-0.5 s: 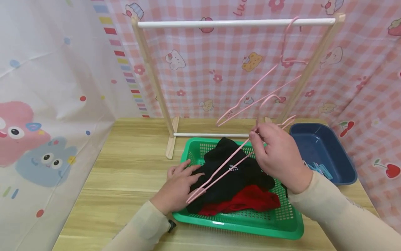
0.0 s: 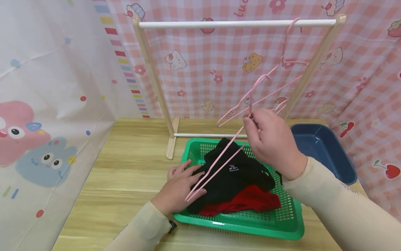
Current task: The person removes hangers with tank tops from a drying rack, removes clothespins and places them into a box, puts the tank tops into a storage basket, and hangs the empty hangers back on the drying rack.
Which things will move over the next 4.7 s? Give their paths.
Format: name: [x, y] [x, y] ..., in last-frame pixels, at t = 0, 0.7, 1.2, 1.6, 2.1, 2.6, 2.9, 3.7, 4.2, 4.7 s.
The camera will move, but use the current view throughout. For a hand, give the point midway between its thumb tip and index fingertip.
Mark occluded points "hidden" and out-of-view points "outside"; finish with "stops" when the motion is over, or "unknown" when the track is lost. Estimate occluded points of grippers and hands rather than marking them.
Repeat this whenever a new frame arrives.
pink wire hanger: [243, 130] [251, 108] [263, 90] [273, 83] [276, 79] [278, 85] [280, 85] [281, 82] stops
right hand: [244, 124] [253, 92] [266, 74] [274, 65] [280, 63] [281, 68] [281, 66] [283, 66] [284, 79] unknown

